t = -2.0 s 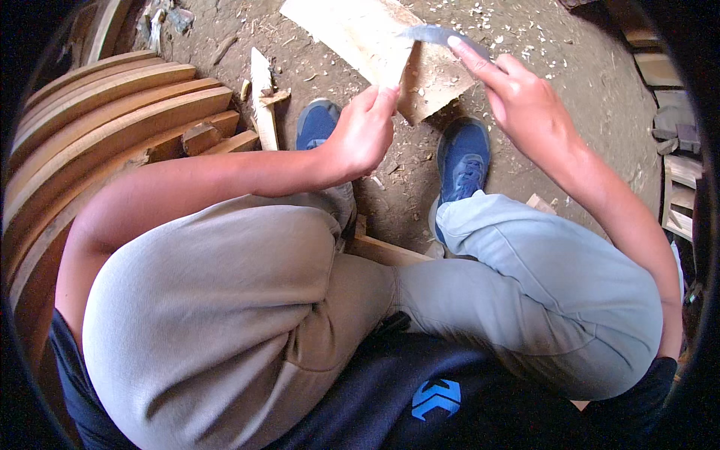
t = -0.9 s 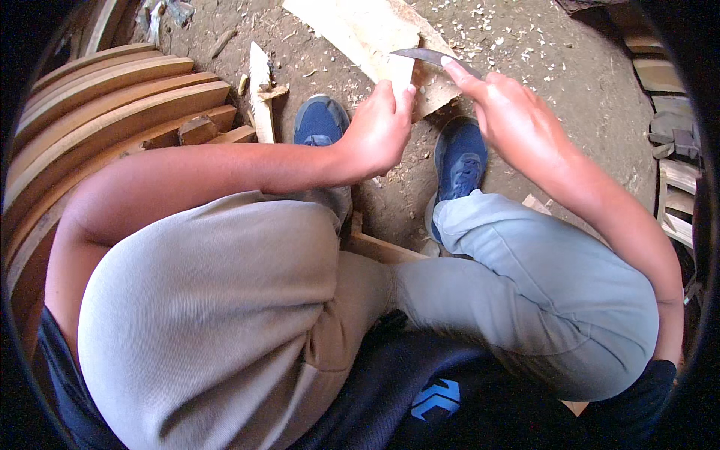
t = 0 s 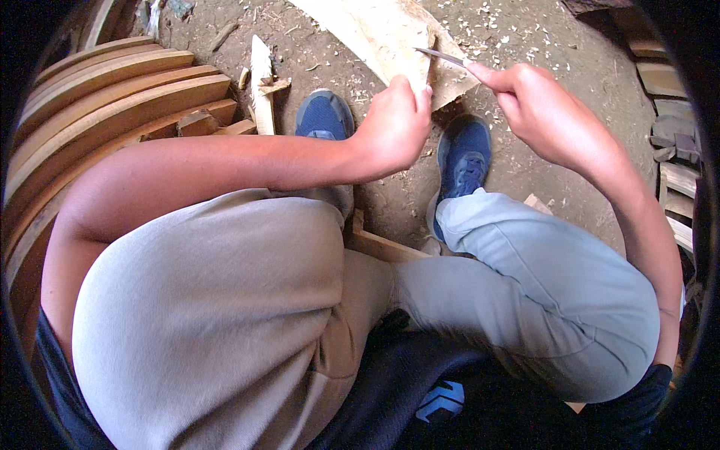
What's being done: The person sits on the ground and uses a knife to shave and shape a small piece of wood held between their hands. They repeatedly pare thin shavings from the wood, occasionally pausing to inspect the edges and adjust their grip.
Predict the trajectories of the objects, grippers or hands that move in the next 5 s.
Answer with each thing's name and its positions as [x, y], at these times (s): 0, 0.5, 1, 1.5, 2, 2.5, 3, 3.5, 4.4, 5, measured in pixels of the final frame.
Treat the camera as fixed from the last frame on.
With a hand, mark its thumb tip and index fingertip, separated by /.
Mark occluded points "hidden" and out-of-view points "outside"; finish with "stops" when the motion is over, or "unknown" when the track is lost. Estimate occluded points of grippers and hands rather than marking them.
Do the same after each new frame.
curved knife with wooden handle: [464, 64] [479, 66] [464, 67] [456, 63] [472, 52] [465, 63] [456, 59] [440, 46] [450, 52] [451, 40]
small pale wooden stick: [420, 74] [418, 73] [416, 70] [414, 69] [416, 64] [401, 68] [396, 70] [394, 68] [395, 68] [399, 70]
left hand: [427, 87]/[408, 103] [429, 85]/[409, 100] [426, 83]/[426, 102] [431, 84]/[412, 106] [425, 74]/[421, 105] [407, 79]/[397, 107] [399, 82]/[386, 104] stops
right hand: [502, 94]/[482, 77] [494, 94]/[483, 75] [503, 95]/[475, 74] [489, 99]/[465, 70] [510, 85]/[485, 54] [478, 66]/[479, 65] [476, 63]/[475, 63] [457, 39]/[460, 38] [473, 52]/[467, 50] [454, 38]/[449, 43]

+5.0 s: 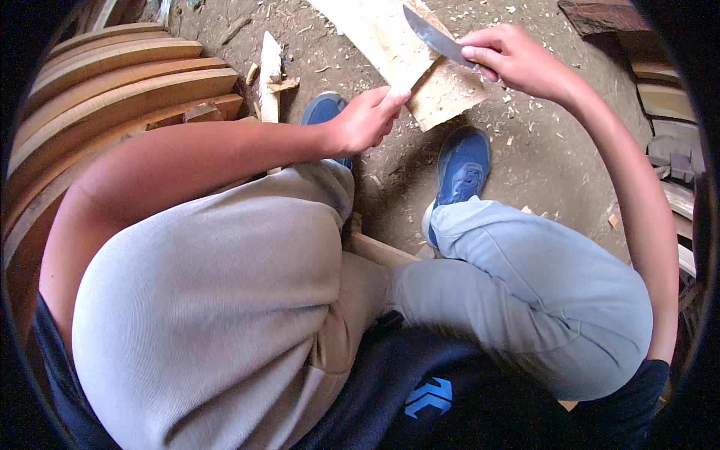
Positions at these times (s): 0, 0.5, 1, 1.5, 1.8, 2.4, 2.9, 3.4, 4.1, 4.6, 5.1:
curved knife with wooden handle: [461, 55] [467, 66] [457, 65] [470, 68] [469, 65] [467, 68] [465, 69] [455, 66] [465, 62] [464, 65] [459, 66]
right hand: [464, 53]/[459, 57] [492, 70]/[476, 63] [470, 66]/[465, 68] [480, 70]/[476, 63] [485, 71]/[473, 63] [490, 72]/[474, 64] [489, 83]/[477, 70] [489, 84]/[472, 68] [485, 68]/[479, 61] [497, 77]/[482, 66] [485, 81]/[479, 72]

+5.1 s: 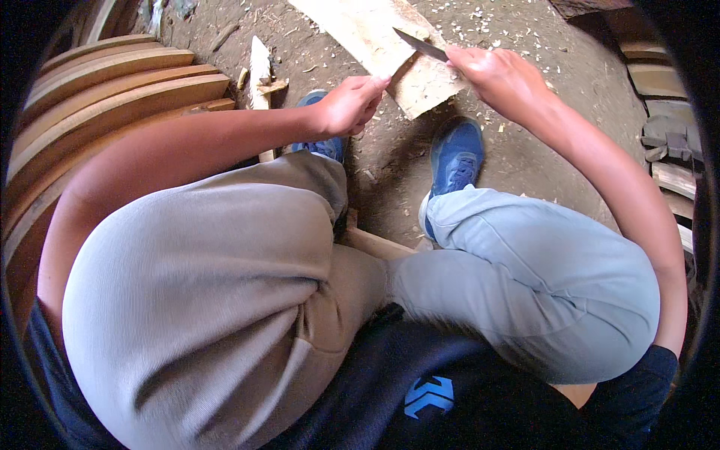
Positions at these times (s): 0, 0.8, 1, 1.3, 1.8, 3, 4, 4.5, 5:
curved knife with wooden handle: [443, 55] [449, 50] [448, 52] [437, 53] [442, 45] [463, 65] [458, 63] stops
small pale wooden stick: [391, 67] [393, 67] [394, 66] [394, 68] [397, 67] [404, 70] stops
left hand: [389, 75]/[374, 102] [388, 75]/[374, 106] [390, 76]/[376, 103] [391, 75]/[375, 104] [387, 77]/[374, 107] [409, 74]/[402, 108] [405, 71]/[399, 105] [408, 73]/[405, 107] [414, 75]/[408, 109]
right hand: [470, 68]/[463, 60] [460, 54]/[466, 48] [458, 57]/[466, 53] [459, 62]/[464, 60] [443, 48]/[446, 51] [481, 90]/[453, 56] [483, 90]/[456, 60] [487, 93]/[461, 65] [491, 92]/[460, 59]

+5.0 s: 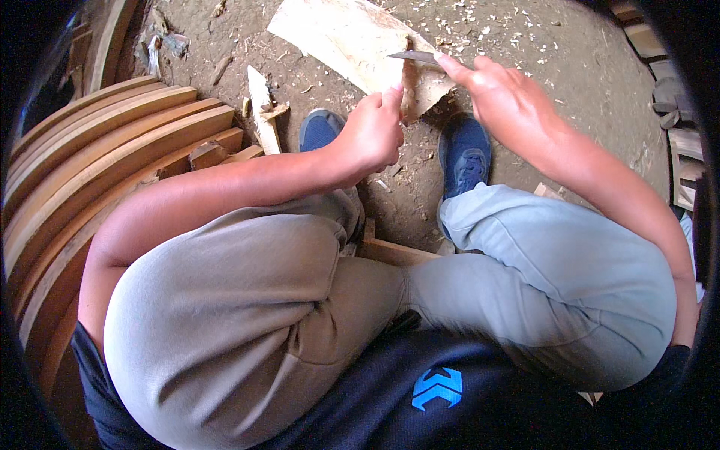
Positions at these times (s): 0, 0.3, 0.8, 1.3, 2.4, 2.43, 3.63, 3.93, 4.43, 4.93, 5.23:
curved knife with wooden handle: [441, 61] [453, 51] [443, 63] [451, 56] [464, 22] [467, 21] [402, 53] stops
small pale wooden stick: [395, 77] [391, 73] [395, 74] [399, 80] [386, 68] [386, 63] outside outside outside outside outside
left hand: [401, 83]/[401, 117] [397, 78]/[400, 111] [397, 82]/[403, 111] [411, 88]/[411, 115] [381, 83]/[385, 107] [380, 79]/[384, 103] outside/[380, 4] outside/[373, 7] outside/[356, 1] outside outside
right hand: [482, 85]/[444, 57] [477, 73]/[440, 45] [467, 78]/[441, 61] [480, 75]/[450, 52] [464, 33]/[456, 24] [466, 30]/[456, 19] outside [449, 4]/outside outside outside outside

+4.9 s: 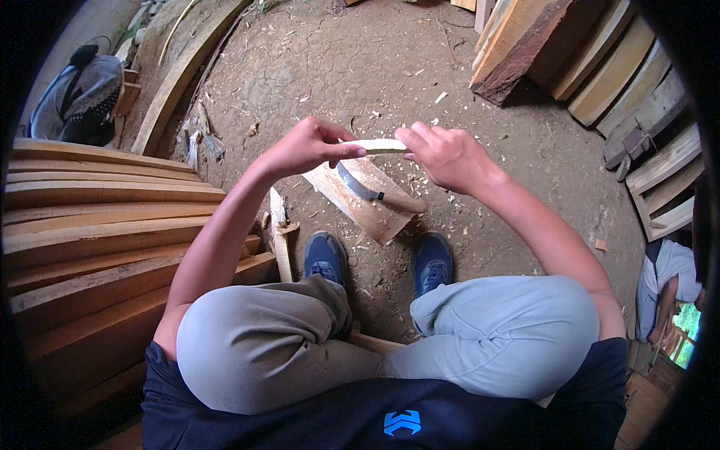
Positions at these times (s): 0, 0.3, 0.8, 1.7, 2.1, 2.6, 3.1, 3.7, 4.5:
small pale wooden stick: [378, 145] [382, 143] [382, 137] [396, 143] [389, 132] [386, 138] [385, 145] [387, 144] [391, 141]
left hand: [365, 151]/[354, 156] [369, 148]/[358, 158] [370, 149]/[358, 148] [388, 158]/[370, 151] [382, 153]/[368, 149] [379, 156]/[366, 146] [380, 156]/[364, 148] [381, 155]/[367, 154] [379, 144]/[374, 163]
right hand: [411, 150]/[406, 133] [415, 145]/[404, 130] [410, 142]/[411, 125] [428, 114]/[425, 135] [417, 131]/[414, 123] [419, 142]/[420, 135] [417, 140]/[418, 132] [419, 149]/[413, 129] [417, 146]/[405, 129]

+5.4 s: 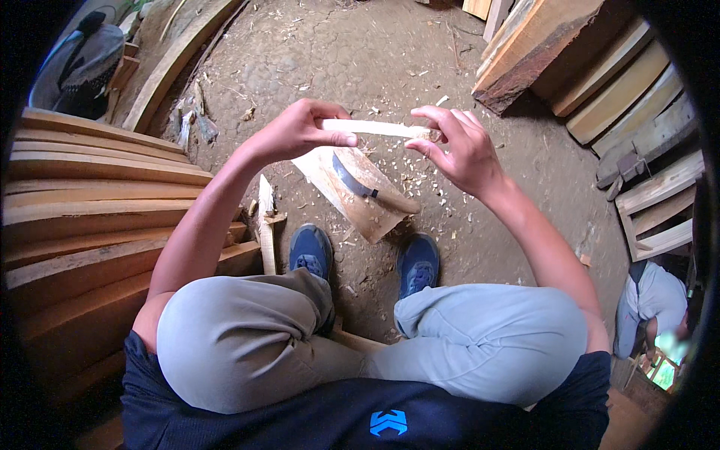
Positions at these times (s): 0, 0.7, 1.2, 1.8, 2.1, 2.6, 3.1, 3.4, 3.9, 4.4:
small pale wooden stick: [378, 128] [377, 127] [376, 100] [355, 83] [369, 108] [368, 112] [376, 131] [374, 135] [384, 134] [386, 140]
left hand: [355, 143]/[349, 138] [370, 138]/[355, 130] [363, 112]/[355, 107] [330, 102]/[324, 83] [351, 120]/[338, 108] [355, 128]/[344, 117] [382, 146]/[373, 131] [379, 155]/[367, 147] [386, 152]/[368, 152] [379, 156]/[364, 147]
right hand: [412, 149]/[419, 115] [422, 140]/[425, 126] [435, 124]/[441, 83] [434, 120]/[442, 77] [418, 137]/[420, 78] [413, 136]/[408, 116] [411, 142]/[392, 117] [416, 145]/[396, 123] [420, 140]/[414, 124] [414, 154]/[412, 130]

